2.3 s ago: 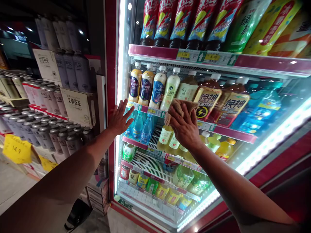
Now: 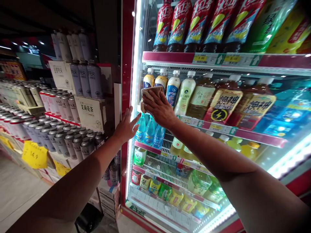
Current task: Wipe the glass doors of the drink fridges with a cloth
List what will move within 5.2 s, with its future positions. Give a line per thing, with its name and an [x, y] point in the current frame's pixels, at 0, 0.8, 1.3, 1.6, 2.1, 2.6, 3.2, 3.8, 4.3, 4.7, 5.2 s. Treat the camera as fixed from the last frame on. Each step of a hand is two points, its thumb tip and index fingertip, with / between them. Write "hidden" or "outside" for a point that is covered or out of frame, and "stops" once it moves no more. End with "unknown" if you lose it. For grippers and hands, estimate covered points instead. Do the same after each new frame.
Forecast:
brown cloth: [152, 96] [135, 92] [129, 86] [131, 83] [140, 70] [149, 82] [166, 96] [189, 93] [202, 99] [212, 105] [229, 111]
left hand: [138, 125]/[141, 114] [139, 130]/[134, 115] [136, 131]/[134, 116] [138, 128]/[133, 111] [137, 106]/[126, 86] [140, 104]/[134, 88] [144, 107]/[133, 89] [145, 108]/[133, 89] [146, 110]/[140, 93] [147, 113]/[139, 93] [148, 113]/[138, 93]
right hand: [150, 110]/[140, 104] [135, 104]/[126, 99] [128, 99]/[121, 97] [129, 94]/[122, 91] [138, 86]/[127, 80] [149, 96]/[138, 92] [165, 109]/[155, 105] [182, 109]/[172, 101] [194, 115]/[184, 106] [202, 120]/[194, 110] [217, 125]/[209, 112]

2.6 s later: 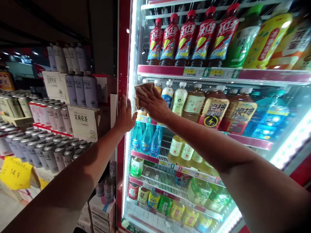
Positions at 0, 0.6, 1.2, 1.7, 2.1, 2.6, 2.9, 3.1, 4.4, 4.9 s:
brown cloth: [144, 93] [161, 105] [182, 102] [194, 108] [204, 113] [219, 118] [234, 116] [235, 120] [271, 130] [293, 130]
left hand: [136, 113]/[130, 97] [140, 116]/[129, 98] [142, 117]/[129, 98] [142, 118]/[136, 102] [143, 121]/[135, 102] [144, 122]/[134, 102] [143, 121]/[134, 103] [143, 121]/[134, 103] [153, 122]/[143, 108] [170, 132]/[168, 117]
right hand: [144, 105]/[134, 101] [161, 117]/[151, 113] [177, 117]/[167, 110] [188, 122]/[179, 114] [196, 127]/[188, 117] [210, 131]/[202, 120] [221, 130]/[217, 115] [224, 133]/[218, 119] [253, 141]/[253, 125] [269, 144]/[271, 126]

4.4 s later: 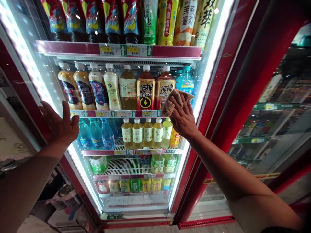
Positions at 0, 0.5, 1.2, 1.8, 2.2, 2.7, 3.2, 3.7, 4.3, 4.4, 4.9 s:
brown cloth: [177, 101] [189, 98] [199, 109] [210, 101] [213, 95] [214, 89] [215, 82] [212, 76] [201, 81] [196, 90] [186, 91]
left hand: [80, 115]/[65, 101] [104, 122]/[99, 106] [104, 123]/[97, 109] [104, 123]/[97, 109] [103, 123]/[97, 109] [108, 123]/[103, 109] [127, 115]/[124, 99] unknown
right hand: [170, 113]/[166, 99] [179, 112]/[177, 98] [189, 119]/[191, 104] [198, 113]/[203, 97] [203, 106]/[206, 90] [200, 102]/[203, 86] [200, 96]/[203, 79] [196, 93]/[198, 78] [187, 98]/[186, 82] [184, 103]/[183, 87] [174, 104]/[173, 90]

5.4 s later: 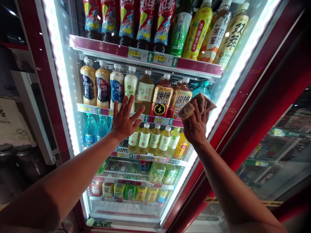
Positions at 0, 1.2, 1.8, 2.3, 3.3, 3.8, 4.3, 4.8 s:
brown cloth: [197, 106] [178, 98] [163, 105] [159, 102] [138, 94] [133, 87] [126, 87] [113, 88]
left hand: [141, 120]/[145, 107] [140, 121]/[146, 110] [139, 124]/[144, 112] [127, 121]/[133, 107] [116, 111]/[119, 95] [110, 111]/[108, 92] [91, 109]/[87, 90] [88, 111]/[84, 93]
right hand: [184, 116]/[186, 102] [164, 112]/[164, 98] [153, 116]/[152, 102] [147, 115]/[149, 101] [129, 109]/[125, 94] [125, 104]/[119, 88] [115, 103]/[112, 87] [105, 102]/[101, 87]

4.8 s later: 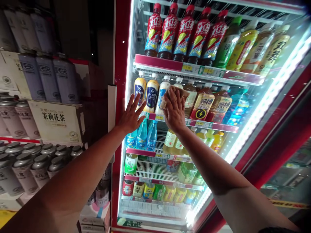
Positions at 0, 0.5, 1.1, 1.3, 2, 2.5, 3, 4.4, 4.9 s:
brown cloth: [174, 96] [164, 97] [156, 94] [156, 88] [137, 89] [126, 90] [130, 71] [166, 81] [177, 85]
left hand: [145, 116]/[147, 101] [144, 117]/[147, 101] [142, 121]/[143, 106] [142, 123]/[141, 107] [136, 125]/[137, 110] [130, 123]/[115, 107] [132, 105]/[120, 88] [145, 99]/[130, 79] [146, 103]/[138, 85]
right hand: [164, 108]/[162, 95] [156, 107]/[152, 95] [149, 106]/[142, 95] [148, 101]/[141, 90] [135, 102]/[124, 96] [127, 104]/[117, 101] [129, 82]/[118, 76] [164, 94]/[153, 86] [172, 99]/[162, 91]

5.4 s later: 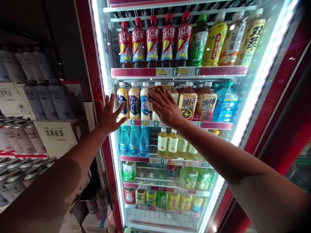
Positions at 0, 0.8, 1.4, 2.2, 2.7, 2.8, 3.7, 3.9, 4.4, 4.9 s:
brown cloth: [159, 95] [177, 105] [185, 101] [197, 103] [212, 104] [209, 111] [234, 107] [241, 105] [261, 99] [276, 99]
left hand: [129, 118]/[124, 102] [129, 119]/[128, 104] [156, 117]/[161, 101] [164, 116]/[169, 102] [163, 117]/[168, 102] [163, 117]/[168, 102] [163, 117]/[165, 103] [163, 117]/[166, 103] [165, 116]/[165, 104] [183, 109]/[179, 96]
right hand: [154, 110]/[145, 100] [170, 118]/[163, 107] [177, 114]/[171, 102] [189, 118]/[184, 106] [202, 118]/[198, 105] [202, 121]/[197, 110] [219, 120]/[223, 106] [225, 119]/[228, 105] [241, 114]/[245, 99] [255, 113]/[263, 97]

